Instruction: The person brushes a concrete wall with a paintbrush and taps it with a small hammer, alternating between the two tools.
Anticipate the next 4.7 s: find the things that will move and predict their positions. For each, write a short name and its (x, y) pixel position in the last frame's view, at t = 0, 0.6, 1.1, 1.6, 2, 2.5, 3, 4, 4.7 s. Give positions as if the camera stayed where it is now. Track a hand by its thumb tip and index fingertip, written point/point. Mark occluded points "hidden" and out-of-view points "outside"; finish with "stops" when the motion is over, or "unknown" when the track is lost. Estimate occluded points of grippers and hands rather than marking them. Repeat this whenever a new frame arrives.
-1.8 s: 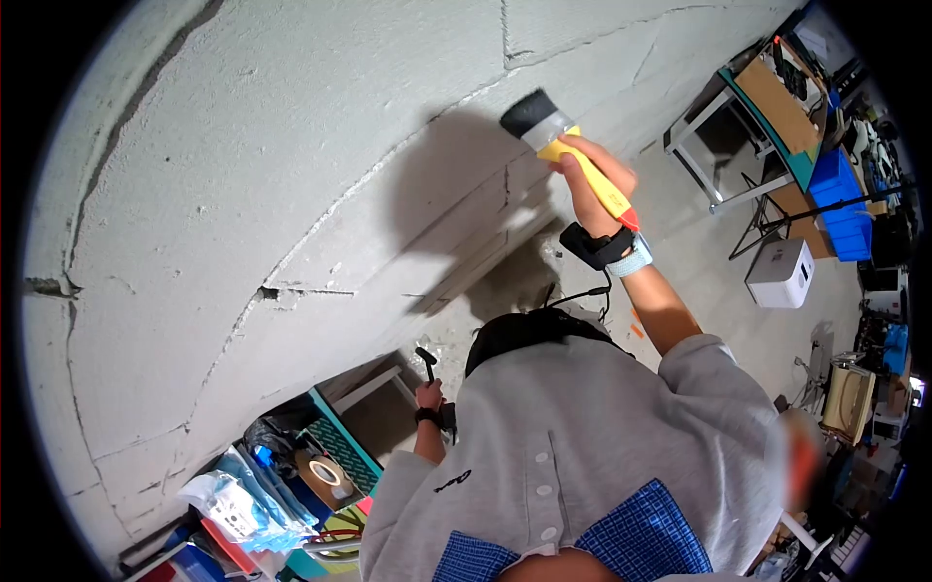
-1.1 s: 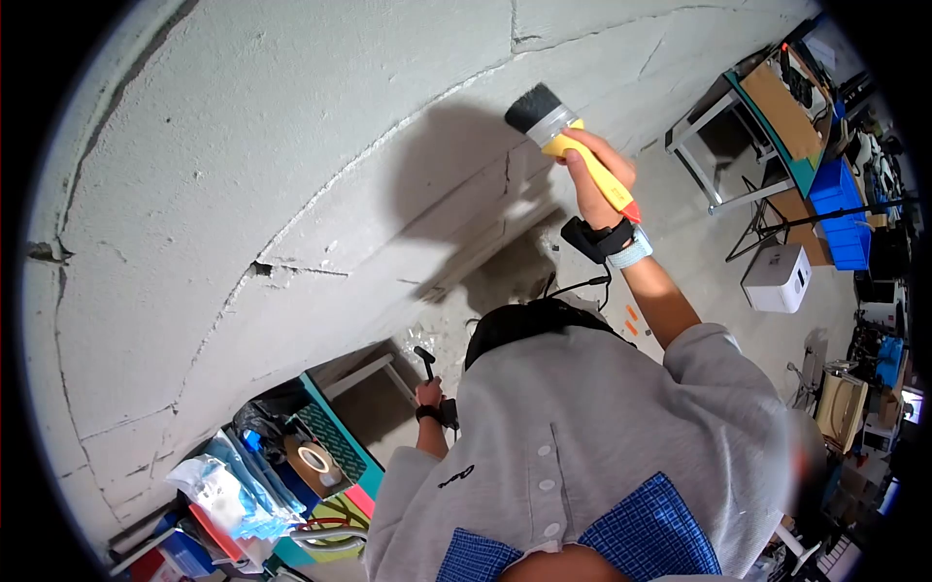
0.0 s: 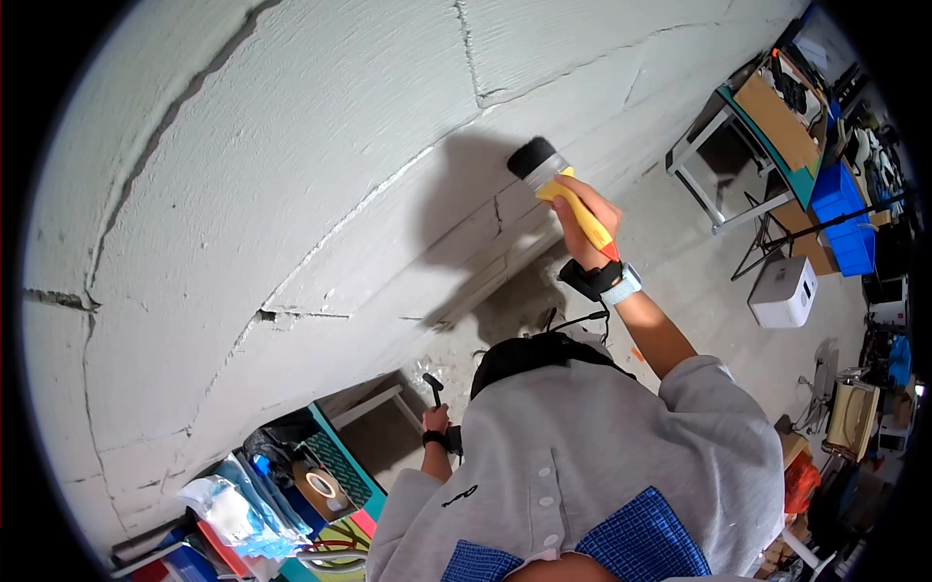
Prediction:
yellow-handled paintbrush: (561, 192) (563, 204) (545, 202) (509, 186) (506, 183) (495, 211) (511, 215) (523, 204) (526, 228)
small black hammer: (435, 393) (434, 392) (434, 400) (452, 432) (453, 438) (411, 403) (410, 419) stops
left hand: (446, 400)/(445, 405) (444, 398)/(444, 404) (444, 405)/(443, 411) (463, 435)/(464, 441) (464, 439)/(465, 445) (420, 408)/(421, 412) (418, 420)/(419, 423) (424, 414)/(421, 419) (424, 414)/(422, 418)
right hand: (561, 195)/(561, 177) (556, 201)/(557, 188) (547, 208)/(541, 187) (504, 199)/(505, 165) (504, 196)/(501, 169) (497, 210)/(490, 193) (511, 209)/(504, 196) (518, 204)/(519, 186) (519, 223)/(520, 210)

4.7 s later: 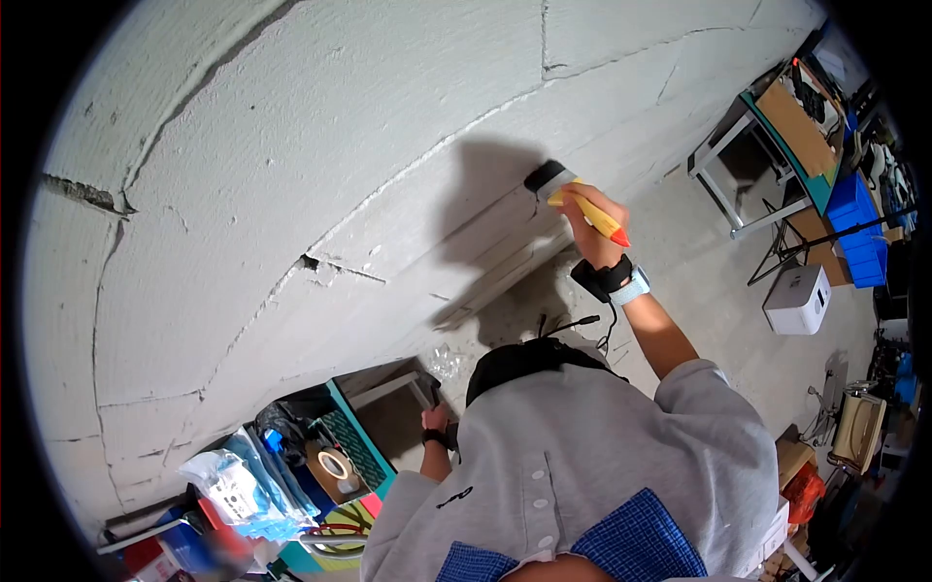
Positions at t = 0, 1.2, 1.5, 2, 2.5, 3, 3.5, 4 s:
yellow-handled paintbrush: (572, 199) (576, 198) (575, 168) (552, 161) (548, 170) (555, 182) (561, 173) (550, 176)
right hand: (566, 195)/(568, 182) (572, 195)/(572, 184) (570, 169)/(570, 149) (550, 163)/(548, 140) (546, 177)/(544, 154) (553, 178)/(550, 159) (555, 176)/(556, 158) (548, 177)/(547, 160)

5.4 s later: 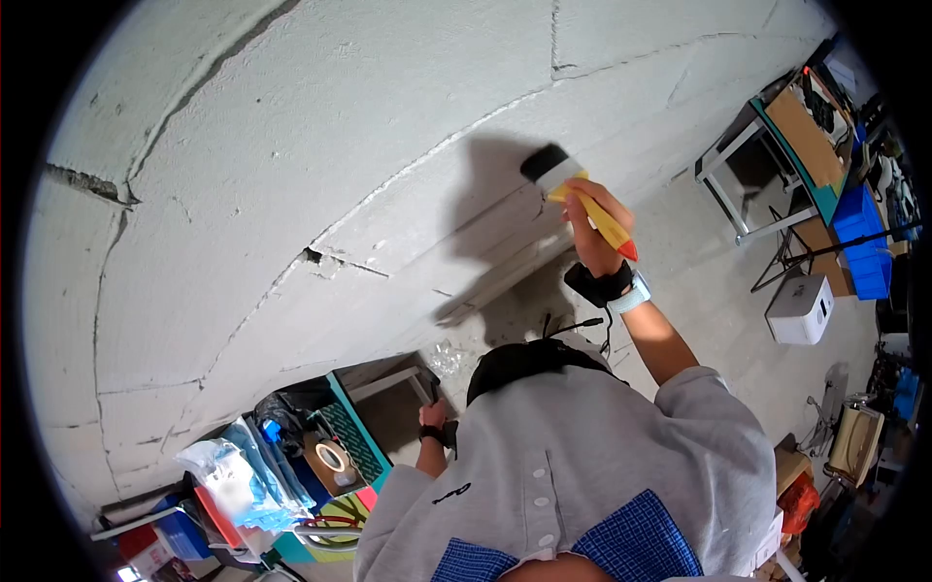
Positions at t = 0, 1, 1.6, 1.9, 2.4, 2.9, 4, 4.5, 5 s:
yellow-handled paintbrush: (574, 195) (574, 192) (573, 214) (559, 202) (541, 192) (520, 187) (543, 207) (555, 192) (556, 187)
right hand: (571, 192)/(571, 179) (572, 193)/(570, 178) (570, 208)/(568, 197) (560, 200)/(555, 180) (538, 190)/(531, 170) (517, 188)/(513, 166) (539, 200)/(531, 189) (551, 192)/(546, 177) (551, 186)/(548, 170)

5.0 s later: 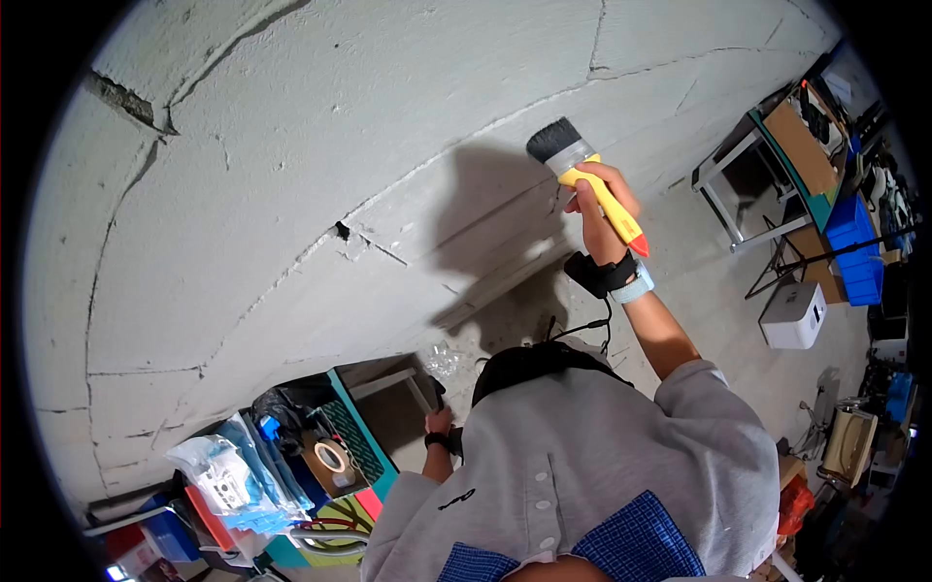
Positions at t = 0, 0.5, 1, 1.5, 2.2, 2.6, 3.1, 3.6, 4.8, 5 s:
yellow-handled paintbrush: (585, 179) (579, 195) (578, 197) (576, 197) (581, 199) (582, 203) (579, 213) (571, 189) (556, 194) (548, 196)
right hand: (581, 178)/(577, 163) (574, 189)/(570, 177) (572, 198)/(572, 186) (571, 197)/(571, 185) (574, 199)/(576, 188) (576, 202)/(577, 191) (576, 207)/(574, 197) (567, 191)/(568, 173) (547, 192)/(544, 181) (542, 193)/(539, 182)

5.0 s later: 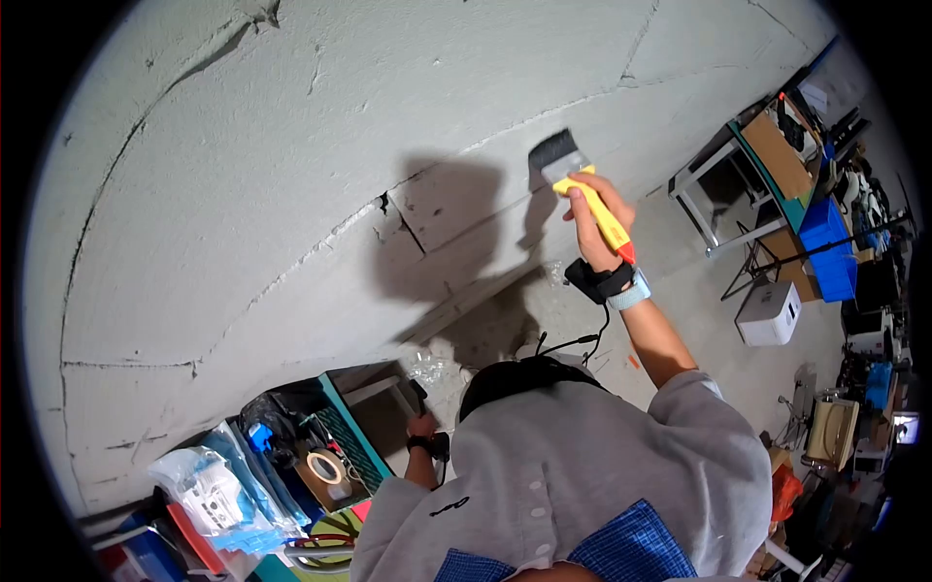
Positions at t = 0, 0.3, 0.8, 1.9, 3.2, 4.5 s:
yellow-handled paintbrush: (580, 188) (585, 187) (576, 205) (577, 208) (588, 207) (576, 193)
right hand: (574, 185)/(572, 175) (578, 184)/(578, 172) (572, 203)/(573, 191) (572, 207)/(572, 196) (583, 205)/(584, 197) (568, 193)/(572, 178)

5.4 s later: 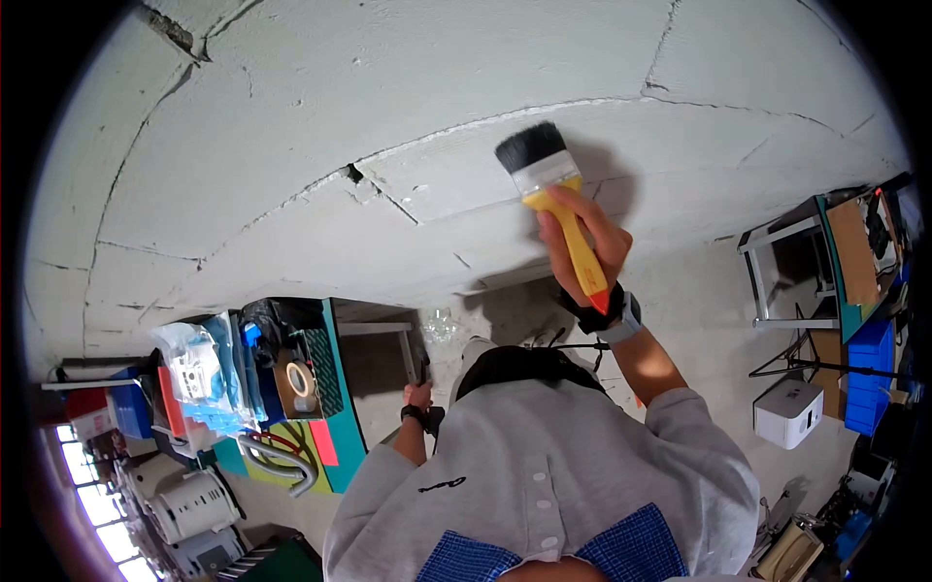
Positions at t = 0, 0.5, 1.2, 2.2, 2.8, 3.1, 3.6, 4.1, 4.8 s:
yellow-handled paintbrush: (558, 204) (559, 198) (557, 213) (551, 229) (552, 226) (560, 238) (566, 246) (505, 201) (495, 205)
small black hammer: (422, 374) (416, 363) (407, 353) (400, 348) (406, 342) (407, 342) (405, 344) (407, 345) (398, 350)
left hand: (431, 376)/(428, 381) (420, 367)/(416, 370) (411, 359)/(408, 364) (406, 354)/(404, 358) (410, 349)/(407, 356) (411, 351)/(409, 357) (408, 351)/(406, 354) (410, 354)/(408, 357) (403, 358)/(402, 362)
right hand: (543, 208)/(552, 186) (548, 201)/(558, 181) (546, 212)/(551, 196) (545, 224)/(551, 214) (549, 223)/(552, 210) (555, 231)/(560, 220) (561, 242)/(561, 232) (501, 199)/(503, 182) (490, 203)/(492, 187)

